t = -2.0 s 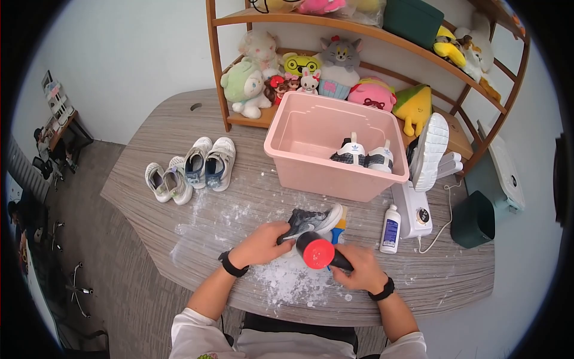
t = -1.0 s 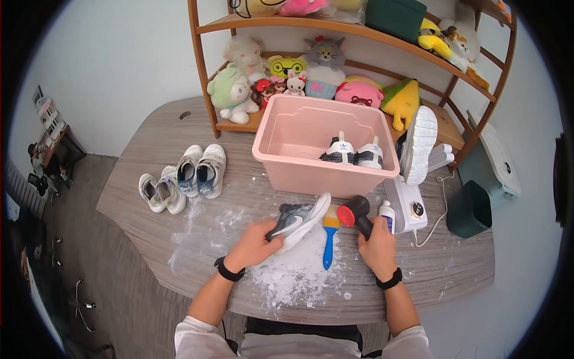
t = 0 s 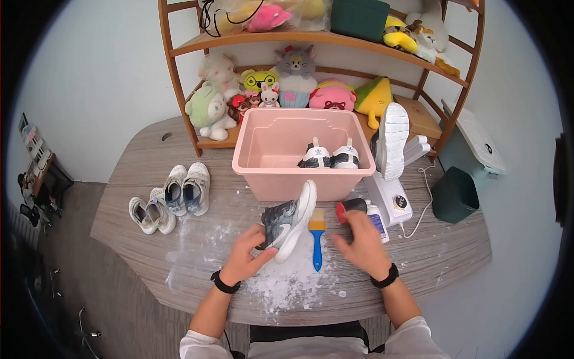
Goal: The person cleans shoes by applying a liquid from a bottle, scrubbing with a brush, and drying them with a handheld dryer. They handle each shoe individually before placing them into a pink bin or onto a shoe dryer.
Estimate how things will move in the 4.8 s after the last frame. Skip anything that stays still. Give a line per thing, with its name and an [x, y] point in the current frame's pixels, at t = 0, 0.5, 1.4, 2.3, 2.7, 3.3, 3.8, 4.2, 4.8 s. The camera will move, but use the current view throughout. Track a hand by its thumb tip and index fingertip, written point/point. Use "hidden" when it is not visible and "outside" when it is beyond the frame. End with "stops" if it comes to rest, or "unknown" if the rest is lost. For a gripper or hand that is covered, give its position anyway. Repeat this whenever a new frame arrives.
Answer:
gray sneaker with white sole: [289, 221] [315, 221] [436, 129] [425, 143] stops
white sneaker with navy heel: [196, 188] [196, 188] [196, 188] [196, 188] [196, 188] [196, 188] [195, 187] [209, 199] [272, 228]
left hand: [277, 252]/[261, 248] [287, 257]/[285, 245] [267, 242]/[263, 240] [269, 243]/[266, 241] [260, 237]/[257, 235] [222, 216]/[217, 207] [213, 218]/[195, 199] [214, 218]/[199, 215] [259, 248]/[246, 242]
right hand: [334, 238]/[348, 215] [315, 250]/[345, 204] [432, 150]/[451, 130] [415, 161]/[435, 151] [416, 162]/[434, 153] [427, 176]/[434, 165] [397, 216]/[396, 209] [375, 224]/[375, 218] [356, 231]/[356, 225]

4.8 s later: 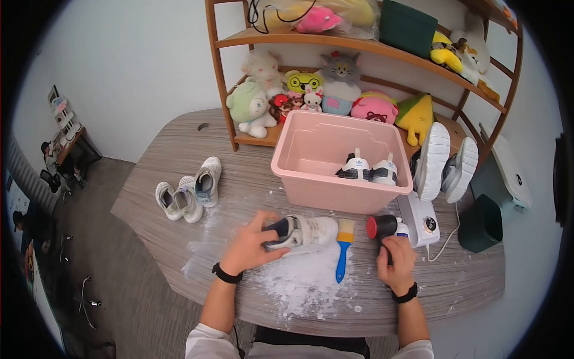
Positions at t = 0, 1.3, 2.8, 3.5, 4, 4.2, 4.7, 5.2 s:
white sneaker with navy heel: [301, 233] [336, 262] [334, 259] [317, 241] [321, 244] stops
blue-handled brush: [343, 249] [343, 249] [343, 249] [350, 243] [356, 242] [358, 238] [377, 245] [365, 255]
left hand: [286, 252]/[274, 245] [317, 280]/[328, 259] [317, 275]/[326, 257] [306, 253]/[302, 231] [306, 259]/[307, 234] stops
right hand: [385, 249]/[386, 242] [368, 253]/[369, 246] [356, 265]/[359, 262] [344, 268]/[353, 250] [358, 265]/[362, 243] [363, 261]/[367, 241] [389, 252]/[391, 244] [368, 259]/[371, 250]

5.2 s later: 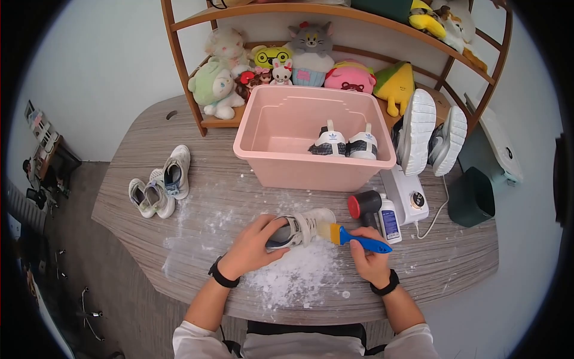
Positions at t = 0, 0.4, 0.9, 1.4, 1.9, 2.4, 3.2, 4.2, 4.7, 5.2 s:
blue-handled brush: [349, 237] [357, 233] [342, 238] [360, 227] [343, 236] [370, 224] [370, 220] [364, 222] [349, 231] [362, 223]
left hand: [286, 250]/[285, 221] [285, 251]/[286, 222] [283, 251]/[289, 225] [284, 252]/[288, 223] [282, 253]/[293, 232] unknown
right hand: [351, 243]/[353, 233] [364, 237]/[362, 230] [355, 242]/[347, 232] [368, 226]/[366, 221] [357, 236]/[353, 228] [380, 217]/[378, 214] [379, 216]/[378, 214] [373, 220]/[372, 216] [358, 232]/[359, 225] [371, 224]/[371, 219]

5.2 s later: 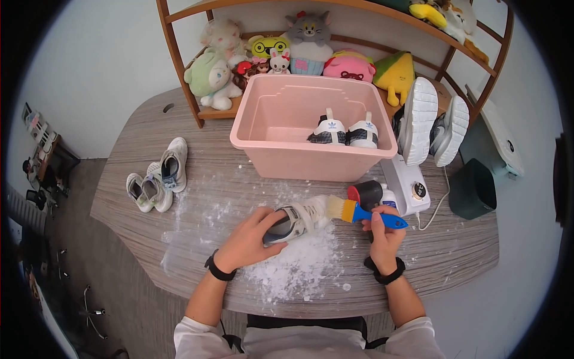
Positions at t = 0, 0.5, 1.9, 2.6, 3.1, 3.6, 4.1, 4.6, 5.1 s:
blue-handled brush: [363, 214] [351, 219] [354, 219] [358, 217] [342, 236] [351, 221] [349, 229] [351, 227] [352, 218]
left hand: [283, 246]/[285, 215] [285, 240]/[281, 212] [285, 239]/[279, 207] [287, 242]/[277, 221] [289, 243]/[274, 229] [286, 251]/[275, 233] [285, 254]/[281, 233] stops
right hand: [373, 215]/[373, 210] [362, 220]/[362, 213] [363, 222]/[364, 215] [367, 220]/[368, 214] [354, 241]/[354, 228] [360, 223]/[360, 215] [365, 227]/[361, 218] [366, 225]/[362, 218] [364, 219]/[361, 213]

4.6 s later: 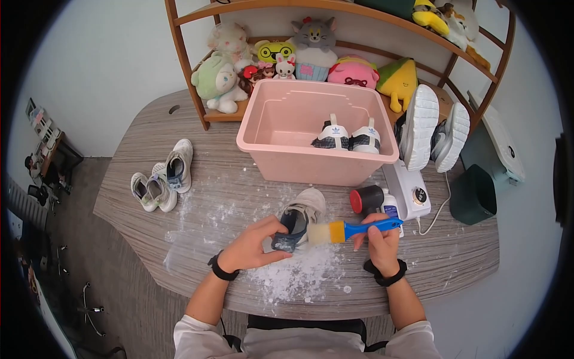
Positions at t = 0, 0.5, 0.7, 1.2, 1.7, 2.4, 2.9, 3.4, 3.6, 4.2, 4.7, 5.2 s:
white sneaker with navy heel: [300, 218] [298, 217] [298, 216] [294, 219] [289, 223] [294, 219] [295, 221] [299, 215] stops
blue-handled brush: [352, 230] [354, 221] [350, 234] [353, 217] [348, 222] [354, 230] [357, 242] [362, 220] [365, 224] [362, 219] [361, 223] [361, 227]
left hand: [288, 256]/[286, 236] [290, 256]/[285, 235] [291, 255]/[284, 234] [291, 256]/[282, 235] [299, 262]/[284, 245] [279, 238]/[286, 215] [279, 236]/[280, 210] [283, 235]/[277, 213] [286, 236]/[277, 213] [289, 240]/[279, 211] stops

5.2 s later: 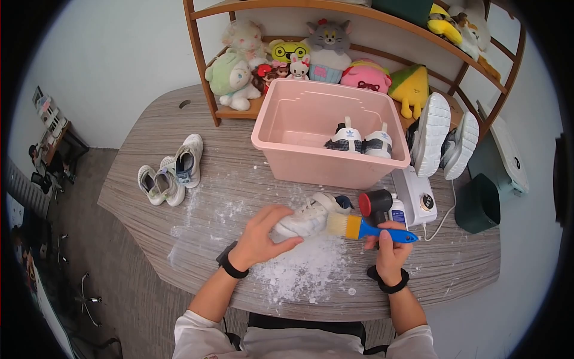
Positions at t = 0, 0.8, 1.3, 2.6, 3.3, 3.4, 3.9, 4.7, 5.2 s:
white sneaker with navy heel: [310, 216] [318, 225] [311, 225] [308, 217] [309, 225] [308, 225] [308, 227] stops
blue-handled brush: [370, 230] [347, 246] [370, 227] [374, 230] [385, 223] [382, 225] [372, 217] [347, 227] [347, 227]
left hand: [299, 240]/[292, 213] [304, 254]/[303, 224] [301, 248]/[298, 219] [285, 234]/[287, 212] [279, 242]/[283, 223] [278, 241]/[284, 222] [285, 242]/[290, 210] [276, 237]/[289, 207] [285, 246]/[300, 223]
right hand: [379, 233]/[379, 225] [361, 249]/[360, 240] [383, 229]/[381, 223] [386, 228]/[384, 226] [398, 217]/[394, 217] [397, 218]/[393, 218] [375, 225]/[376, 218] [352, 246]/[344, 232] [352, 248]/[345, 233]

